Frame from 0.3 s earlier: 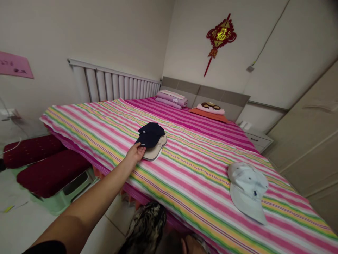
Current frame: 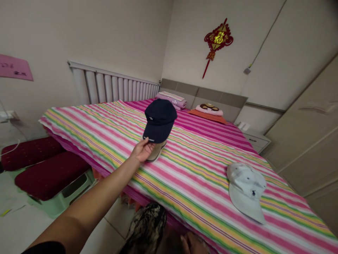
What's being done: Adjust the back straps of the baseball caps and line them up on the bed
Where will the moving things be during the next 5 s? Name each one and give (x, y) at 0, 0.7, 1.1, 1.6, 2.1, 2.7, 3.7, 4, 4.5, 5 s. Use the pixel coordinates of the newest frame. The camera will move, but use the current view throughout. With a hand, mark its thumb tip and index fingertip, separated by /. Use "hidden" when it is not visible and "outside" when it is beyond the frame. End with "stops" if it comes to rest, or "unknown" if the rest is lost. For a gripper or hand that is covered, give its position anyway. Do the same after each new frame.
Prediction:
navy baseball cap: (160, 119) (198, 220) (197, 234) (194, 239) (194, 251) outside outside outside outside outside
right hand: (182, 232)/(183, 240) (227, 220)/(213, 210) (221, 243)/(210, 223) (240, 246)/(234, 235) outside/(231, 246) outside (207, 222)/(208, 230) (201, 219)/(203, 225) (203, 215)/(203, 223) (199, 215)/(199, 221)

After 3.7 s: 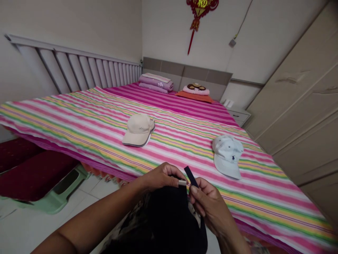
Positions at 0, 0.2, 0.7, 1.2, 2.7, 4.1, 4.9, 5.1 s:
left hand: (183, 185)/(186, 182) (185, 187)/(183, 180) (186, 189)/(186, 182) (185, 189)/(187, 183) (177, 176)/(179, 172) (180, 187)/(181, 178) stops
right hand: (191, 185)/(192, 191) (186, 184)/(188, 189) (188, 181)/(189, 188) (185, 181)/(186, 187) (191, 181)/(195, 188) (186, 183)/(186, 191) stops

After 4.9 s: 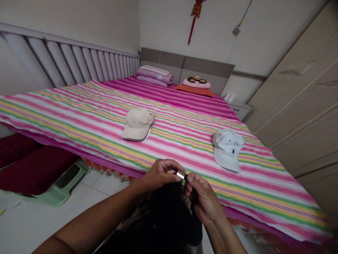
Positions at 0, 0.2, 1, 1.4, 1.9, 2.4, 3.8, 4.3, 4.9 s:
navy baseball cap: (175, 217) (175, 217) (175, 217) (175, 217) (175, 220) (177, 222) (176, 227) (175, 224) (175, 224)
left hand: (181, 180)/(183, 171) (180, 180)/(183, 171) (180, 180)/(182, 172) (180, 181)/(182, 172) (181, 183)/(183, 174) (180, 185)/(182, 174) (181, 190)/(183, 169) (180, 187)/(183, 166) (180, 188)/(182, 162)
right hand: (187, 175)/(189, 185) (186, 175)/(189, 185) (186, 175)/(189, 187) (185, 176)/(189, 188) (187, 177)/(190, 190) (185, 181)/(184, 186) (186, 186)/(192, 186) (185, 185)/(186, 194) (187, 183)/(184, 189)

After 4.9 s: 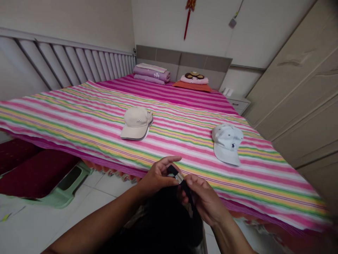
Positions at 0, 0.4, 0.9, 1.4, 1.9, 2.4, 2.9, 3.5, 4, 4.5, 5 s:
navy baseball cap: (175, 219) (176, 219) (175, 216) (175, 214) (178, 206) (181, 205) (179, 206) (178, 205) (179, 203) stops
left hand: (179, 184)/(180, 159) (178, 182)/(179, 165) (180, 185)/(177, 171) (181, 182)/(178, 171) (184, 170)/(184, 166) (191, 162)/(190, 168) (187, 168)/(184, 171) (186, 168)/(183, 171) (185, 160)/(182, 169) (187, 167)/(186, 172) (187, 173)/(186, 166)
right hand: (186, 179)/(183, 184) (186, 188)/(185, 193) (184, 185)/(185, 191) (185, 174)/(185, 185) (188, 171)/(191, 177) (193, 172)/(197, 177) (190, 172)/(190, 181) (190, 174)/(193, 179) (193, 172)/(196, 179) (192, 172)/(196, 178) (191, 171)/(194, 177)

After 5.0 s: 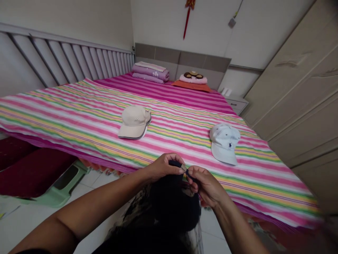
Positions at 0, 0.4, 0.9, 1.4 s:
left hand: (184, 172)/(183, 165) (184, 174)/(183, 167) (186, 178)/(186, 169) (186, 170)/(181, 173)
right hand: (188, 170)/(190, 176) (188, 171)/(189, 176) (185, 169)/(187, 176) (181, 171)/(186, 178)

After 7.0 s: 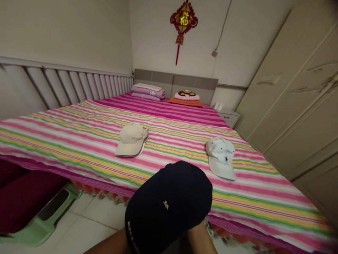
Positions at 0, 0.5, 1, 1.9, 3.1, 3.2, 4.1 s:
navy baseball cap: hidden (158, 190) (169, 191) (169, 198) (171, 199) (171, 198) (179, 171)

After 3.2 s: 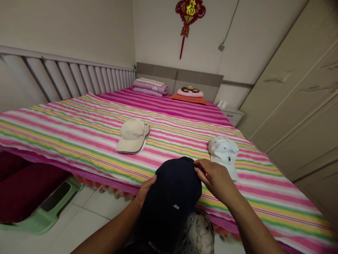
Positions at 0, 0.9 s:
navy baseball cap: (172, 198) (180, 171)
left hand: (158, 177)/(171, 182) (166, 150)/(180, 154)
right hand: (196, 169)/(193, 166) (205, 165)/(202, 160)

